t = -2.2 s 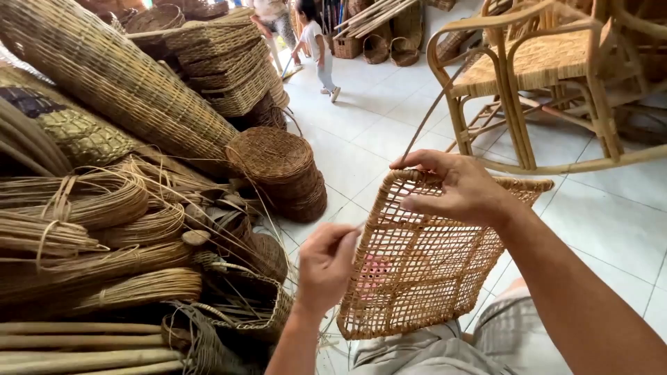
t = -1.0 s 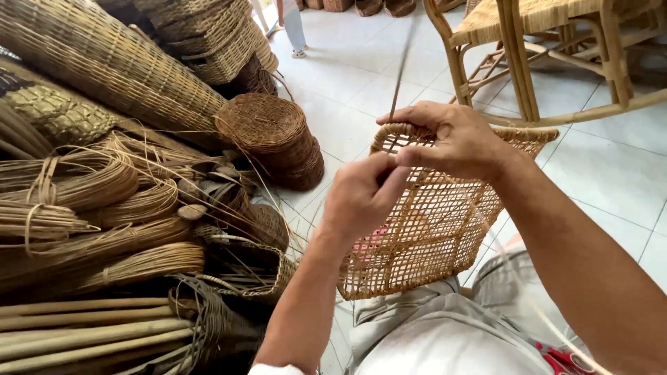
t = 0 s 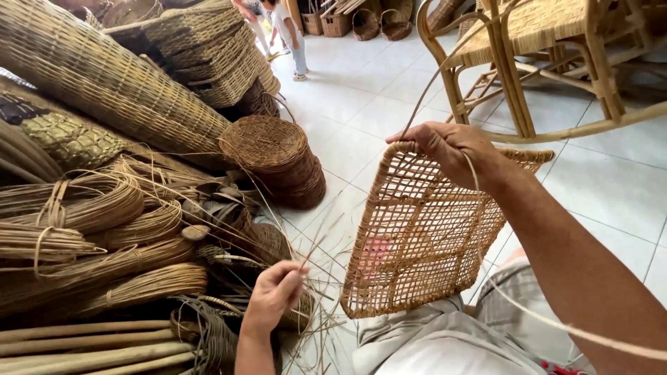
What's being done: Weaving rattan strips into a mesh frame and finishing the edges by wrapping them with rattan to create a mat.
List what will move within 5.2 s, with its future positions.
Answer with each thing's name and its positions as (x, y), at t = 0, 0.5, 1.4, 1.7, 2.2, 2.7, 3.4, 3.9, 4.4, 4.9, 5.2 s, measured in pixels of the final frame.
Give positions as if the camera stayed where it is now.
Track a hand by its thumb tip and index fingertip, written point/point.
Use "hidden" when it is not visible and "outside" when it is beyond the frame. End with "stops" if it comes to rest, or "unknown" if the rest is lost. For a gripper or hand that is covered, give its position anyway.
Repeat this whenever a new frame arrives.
woven rattan mesh mat: (429, 231) (419, 236) (424, 236) (421, 236) (433, 233) (414, 235) (419, 237) (423, 238) (434, 236) stops
long thin rattan strip: (472, 172) (405, 101) (337, 236) (452, 160) (340, 238) (519, 138) (482, 134) (426, 159) (450, 269) (438, 259) (438, 248)
left hand: (298, 274)/(309, 272) (363, 204)/(370, 199) (309, 282)/(301, 303) (395, 197)/(392, 199) (306, 275)/(311, 276) (359, 212)/(360, 216) (370, 199)/(369, 193) (312, 254)/(318, 246) (432, 248)/(434, 242) (417, 233)/(420, 227) (411, 222)/(414, 215)
right hand: (420, 129)/(394, 143) (403, 205)/(385, 149) (401, 174)/(388, 146) (392, 210)/(386, 149) (416, 126)/(396, 140) (375, 200)/(381, 152) (394, 139)/(377, 148) (391, 187)/(376, 152) (409, 179)/(379, 153) (407, 173)/(378, 156) (397, 174)/(375, 158)

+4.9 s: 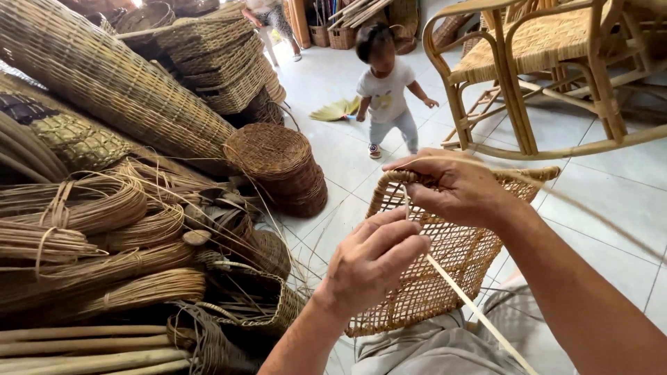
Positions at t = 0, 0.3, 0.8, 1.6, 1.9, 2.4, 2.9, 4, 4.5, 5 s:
woven rattan mesh mat: (436, 253) (436, 254) (435, 255) (435, 259) (435, 258) (434, 258) (437, 257) (439, 259) (437, 266) (529, 319)
long thin rattan strip: (443, 274) (443, 263) (445, 260) (433, 261) (405, 271) (401, 269) (403, 272) (449, 201) (449, 230) outside
left hand: (423, 248)/(426, 241) (418, 237)/(421, 230) (412, 238)/(422, 230) (409, 220)/(420, 209) (402, 220)/(411, 207) (391, 196)/(407, 197) (401, 208)/(406, 209) (382, 209)/(389, 209) (401, 235)/(401, 219) outside
right hand: (414, 188)/(385, 169) (404, 188)/(382, 172) (406, 191)/(380, 176) (399, 190)/(379, 175) (394, 192)/(376, 178) (386, 194)/(377, 180) (392, 200)/(378, 185) (398, 204)/(375, 183) (406, 231)/(385, 212) outside/(463, 356)

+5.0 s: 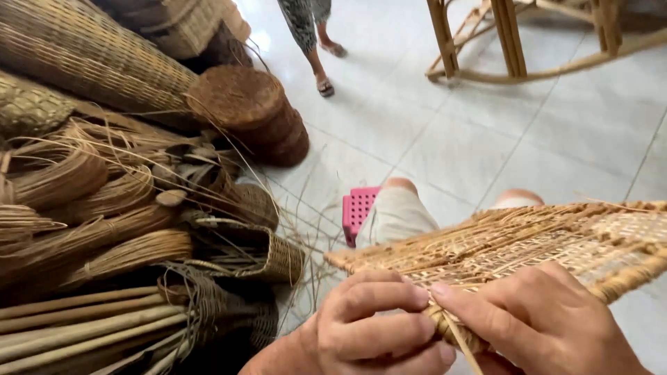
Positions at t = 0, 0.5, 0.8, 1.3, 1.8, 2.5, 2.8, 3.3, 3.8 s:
woven rattan mesh mat: (511, 250) (490, 273) (488, 268) (483, 262) (487, 256) (469, 254) (463, 255) (462, 257) (467, 226)
long thin rattan strip: (459, 339) (424, 355) (424, 361) (420, 360) (408, 348) (404, 361) (406, 364) (416, 370) (431, 332)
left hand: (436, 342)/(448, 356) outside outside outside (395, 335)/(399, 344) (384, 353)/(384, 359) (390, 365)/(391, 369) (401, 369)/outside (394, 307)/(397, 304)
right hand: (465, 326)/(440, 294) outside/(424, 344) outside/(444, 355) outside/(438, 353) outside/(398, 316) (417, 365)/(409, 341) (407, 345)/(409, 352) (414, 347)/(402, 345) (429, 294)/(430, 280)

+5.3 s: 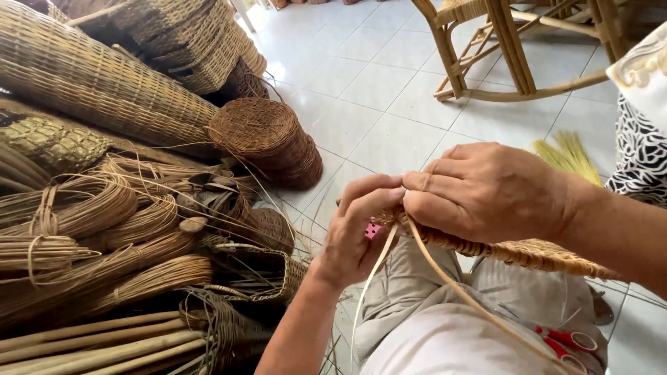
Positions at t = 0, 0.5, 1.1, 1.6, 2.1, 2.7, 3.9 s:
woven rattan mesh mat: (495, 248) (497, 227) (464, 194) (457, 172) (466, 186) stops
long thin rattan strip: (443, 276) (480, 247) (375, 173) (441, 131) (390, 168) (468, 36) (446, 160)
left hand: (389, 227)/(397, 192) (410, 187)/(420, 163) (383, 144)/(393, 116) (375, 104)/(370, 81) (392, 140)/(400, 106) (401, 129)/(410, 103) (403, 139)/(407, 114)
right hand: (411, 201)/(426, 200) (449, 167)/(470, 183) (521, 152)/(515, 107) unknown

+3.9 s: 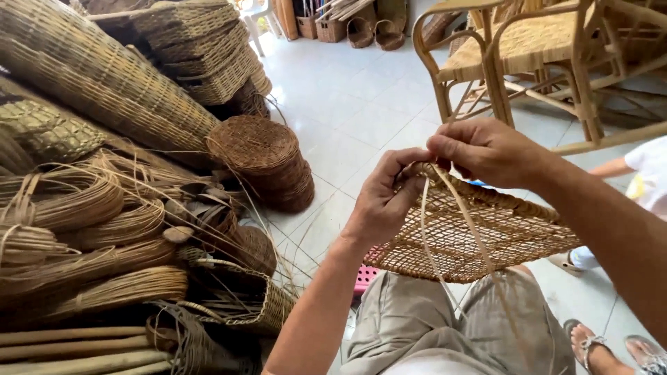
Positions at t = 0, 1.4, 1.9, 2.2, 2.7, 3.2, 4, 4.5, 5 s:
long thin rattan strip: (459, 203) (423, 214) (479, 124) (458, 206) (459, 134) (504, 182) (419, 223) (349, 187) (357, 189)
left hand: (421, 179)/(429, 156) (423, 179)/(435, 157) (425, 181)/(433, 157) (425, 181)/(433, 158) (428, 183)/(438, 158) (431, 186)/(439, 162) (433, 180)/(439, 155) (434, 177)/(440, 153) (440, 178)/(435, 152)
right hand: (432, 144)/(434, 168) (541, 19)/(513, 49) (566, 6)/(535, 37) (440, 150)/(446, 178) (504, 72)/(497, 101) (448, 158)/(445, 168) (457, 135)/(459, 158) (449, 154)/(447, 176) (462, 154)/(467, 170)

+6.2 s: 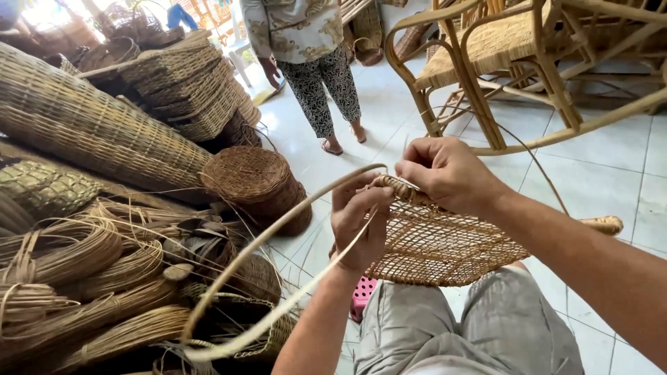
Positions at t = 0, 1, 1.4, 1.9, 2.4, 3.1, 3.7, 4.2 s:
woven rattan mesh mat: (453, 237) (452, 239) (449, 238) (446, 235) (448, 240) (452, 239) (447, 236) (432, 242)
long thin rattan strip: (313, 196) (355, 233) (357, 238) (332, 254) (380, 231) (402, 227) (405, 221) (322, 202)
left hand: (387, 195)/(390, 193) (386, 204)/(398, 205) (385, 210)/(396, 211) (385, 195)/(396, 194) (394, 198)/(402, 198) (390, 203)/(393, 191) (398, 169)/(404, 169) (385, 165)/(386, 166)
right hand: (397, 165)/(402, 176) (402, 182)/(419, 196) (394, 181)/(423, 198) (404, 165)/(412, 180) (404, 167)/(413, 193) (396, 172)/(413, 197) (400, 164)/(410, 190) (399, 182)/(407, 199)

